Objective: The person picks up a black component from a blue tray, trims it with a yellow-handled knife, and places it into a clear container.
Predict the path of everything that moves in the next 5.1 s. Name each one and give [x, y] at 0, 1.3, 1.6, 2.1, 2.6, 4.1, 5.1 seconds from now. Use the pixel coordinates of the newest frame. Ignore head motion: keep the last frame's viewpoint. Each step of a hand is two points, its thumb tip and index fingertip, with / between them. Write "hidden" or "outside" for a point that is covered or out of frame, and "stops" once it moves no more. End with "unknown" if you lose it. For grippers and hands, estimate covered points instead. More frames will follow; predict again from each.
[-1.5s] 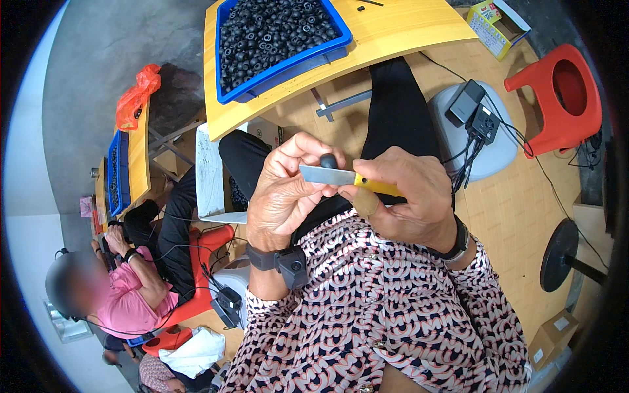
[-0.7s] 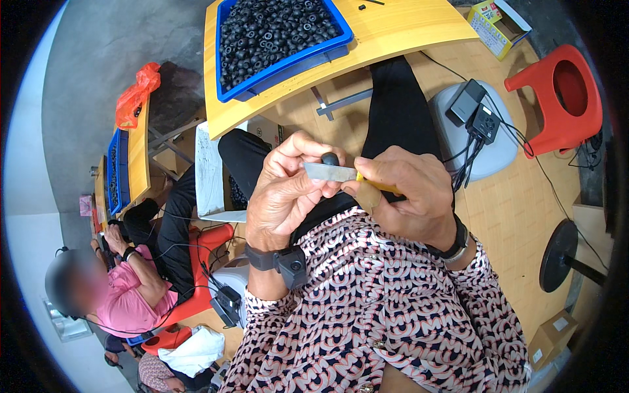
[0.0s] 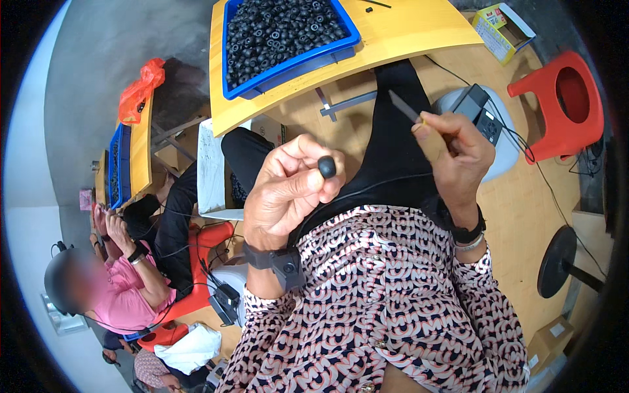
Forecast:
yellow-handled knife: [419, 121] [395, 144] [422, 126] [440, 129] [428, 126] [400, 152] [363, 173]
small black round component: [326, 167] [320, 171] [217, 172] hidden hidden hidden hidden
small black round component: hidden hidden hidden hidden hidden [321, 138] [335, 155]
left hand: [314, 177]/[327, 155] [311, 179]/[315, 158] [217, 178]/[215, 167] [186, 154]/[181, 145] [227, 83]/[227, 77] [307, 145]/[321, 122] [318, 168]/[334, 138]
right hand: [414, 129]/[423, 121] [373, 155]/[383, 150] [402, 136]/[408, 133] [419, 132]/[421, 129] [413, 136]/[418, 131] [388, 159]/[405, 144] [355, 184]/[373, 165]

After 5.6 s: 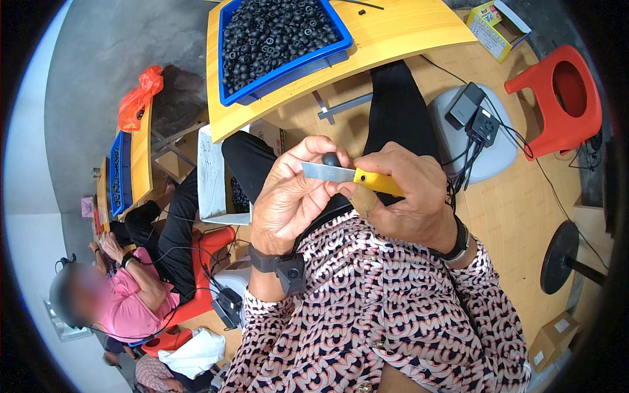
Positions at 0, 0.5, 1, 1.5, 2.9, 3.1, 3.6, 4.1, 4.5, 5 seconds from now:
yellow-handled knife: [357, 176] [358, 176] [361, 174] [402, 130] [407, 137] [415, 131] [419, 136] [414, 137] stops
small black round component: [330, 160] [331, 162] [333, 162] [325, 172] [210, 177] hidden hidden hidden hidden hidden
small black round component: hidden hidden hidden hidden hidden hidden hidden hidden [277, 75] [317, 133]
left hand: [312, 170]/[332, 144] [314, 171]/[329, 150] [322, 169]/[330, 152] [310, 171]/[324, 156] [207, 184]/[208, 176] [189, 187]/[188, 181] [227, 79]/[225, 75] [243, 70]/[240, 67] [265, 74]/[278, 61] [297, 133]/[316, 113]
right hand: [349, 187]/[367, 168] [351, 188]/[367, 170] [355, 185]/[368, 167] [400, 136]/[405, 136] [385, 147]/[396, 150] [396, 140]/[404, 144] [402, 145]/[409, 147] [397, 143]/[405, 148] [396, 147]/[404, 150] [400, 144]/[407, 136]

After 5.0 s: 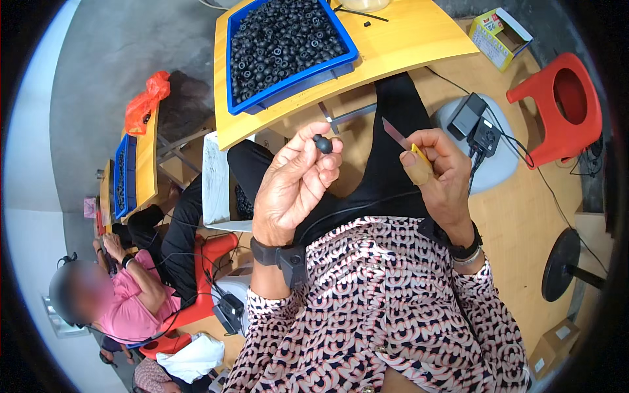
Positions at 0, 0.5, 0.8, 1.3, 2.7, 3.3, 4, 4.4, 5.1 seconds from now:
yellow-handled knife: [413, 148] [402, 163] [382, 179] [362, 188] [361, 186] [364, 183] [410, 132] [401, 147] [369, 180]
small black round component: [323, 144] [324, 161] [330, 163] [338, 167] [340, 172] [341, 169] [337, 185] [335, 180] [347, 182]
left hand: [304, 144]/[323, 125] [305, 158]/[328, 146] [313, 165]/[331, 147] [322, 177]/[338, 152] [330, 181]/[336, 162] [331, 180]/[335, 162] [328, 190]/[335, 174] [319, 180]/[335, 170] [335, 182]/[346, 170]
right hand: [403, 155]/[409, 148] [390, 171]/[402, 156] [371, 191]/[388, 172] [355, 199]/[371, 179] [357, 198]/[371, 179] [370, 192]/[371, 174] [409, 136]/[413, 134] [399, 154]/[403, 147] [352, 193]/[362, 178]

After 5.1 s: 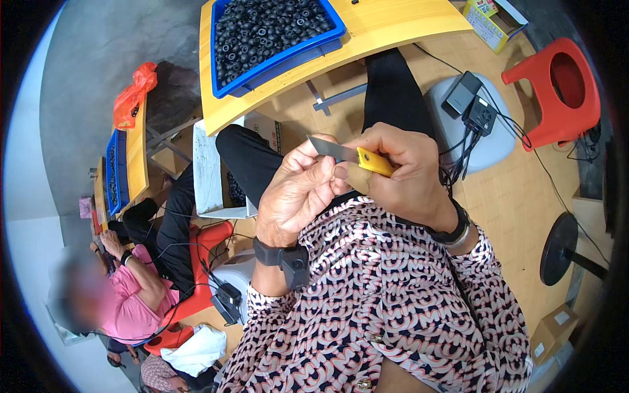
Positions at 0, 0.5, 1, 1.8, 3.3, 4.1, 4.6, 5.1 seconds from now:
yellow-handled knife: [360, 156] [373, 128] [361, 155] [400, 114] [409, 118] [405, 124] [397, 137] [367, 170]
small black round component: [336, 159] [334, 155] [340, 158] [204, 167] hidden hidden hidden hidden
small black round component: hidden hidden hidden hidden hidden [265, 87] [289, 134] [314, 146]
left hand: [324, 160]/[335, 147] [315, 152]/[330, 143] [323, 151]/[338, 142] [193, 177]/[196, 168] [226, 49]/[223, 43] [257, 86]/[271, 71] [273, 140]/[288, 117] [299, 153]/[309, 128]
right hand: [342, 171]/[353, 155] [357, 144]/[366, 134] [356, 170]/[358, 152] [393, 124]/[395, 124] [399, 127]/[406, 128] [393, 133]/[399, 132] [387, 148]/[394, 143] [358, 181]/[373, 156]

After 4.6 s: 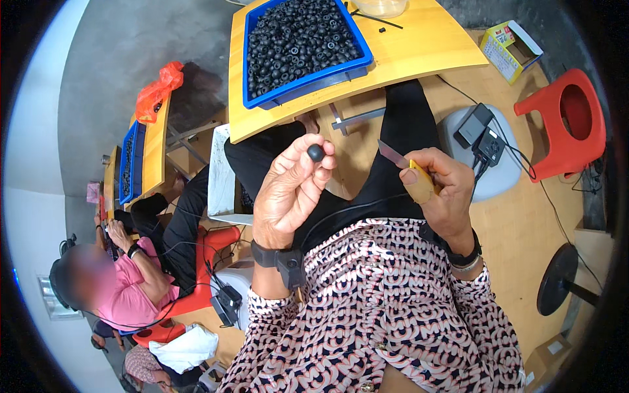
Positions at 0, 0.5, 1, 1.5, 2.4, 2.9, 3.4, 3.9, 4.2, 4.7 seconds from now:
yellow-handled knife: [411, 165] [382, 192] [362, 195] [360, 193] [359, 194] [360, 196] [361, 195] [366, 182] [403, 145] [397, 164]
small black round component: [316, 152] [337, 166] [343, 176] [343, 177] [341, 179] [341, 182] [342, 184] [341, 187] [334, 194] [336, 188]
left hand: [301, 157]/[316, 137] [323, 171]/[334, 149] [323, 188]/[344, 160] [328, 187]/[344, 162] [330, 189]/[340, 164] [331, 195]/[336, 171] [333, 197]/[336, 175] [332, 194]/[334, 184] [324, 199]/[333, 182] [316, 182]/[341, 179]
right hand: [401, 174]/[407, 170] [373, 201]/[389, 180] [354, 204]/[370, 184] [354, 205]/[370, 185] [355, 206]/[370, 186] [355, 207]/[368, 188] [358, 207]/[367, 186] [371, 182]/[376, 171] [400, 153]/[404, 148] [393, 172]/[399, 165]

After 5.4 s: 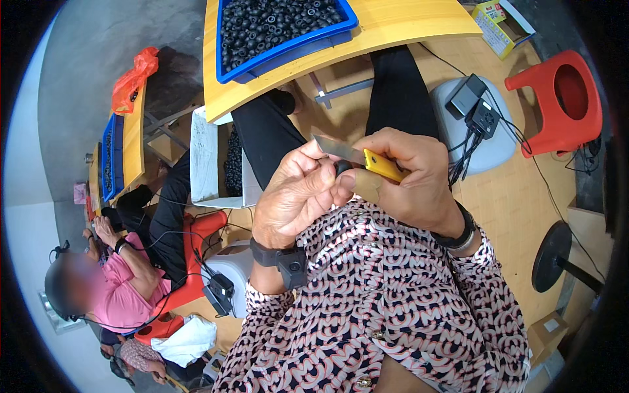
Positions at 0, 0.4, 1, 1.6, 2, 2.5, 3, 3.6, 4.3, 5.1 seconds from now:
yellow-handled knife: [366, 158] [371, 138] [397, 129] [418, 115] [412, 125] [402, 129] [397, 127] [391, 144] [357, 169] [356, 168]
small black round component: [343, 168] [338, 165] [251, 157] hidden hidden hidden hidden hidden hidden hidden
small black round component: hidden hidden hidden hidden hidden [238, 48] [300, 119] [316, 144] [324, 146] [328, 147]
left hand: [327, 166]/[345, 145] [322, 162]/[341, 151] [236, 164]/[246, 149] [185, 146]/[185, 137] [247, 48]/[243, 45] [238, 52]/[237, 45] [280, 125]/[296, 106] [301, 156]/[312, 124] [300, 161]/[322, 130] [306, 162]/[327, 134]
right hand: [347, 180]/[355, 158] [351, 157]/[357, 159] [372, 142]/[378, 144] [399, 128]/[403, 126] [403, 133]/[411, 128] [393, 137]/[404, 133] [390, 139]/[400, 133] [380, 156]/[394, 141] [350, 183]/[364, 155] [346, 180]/[362, 154]

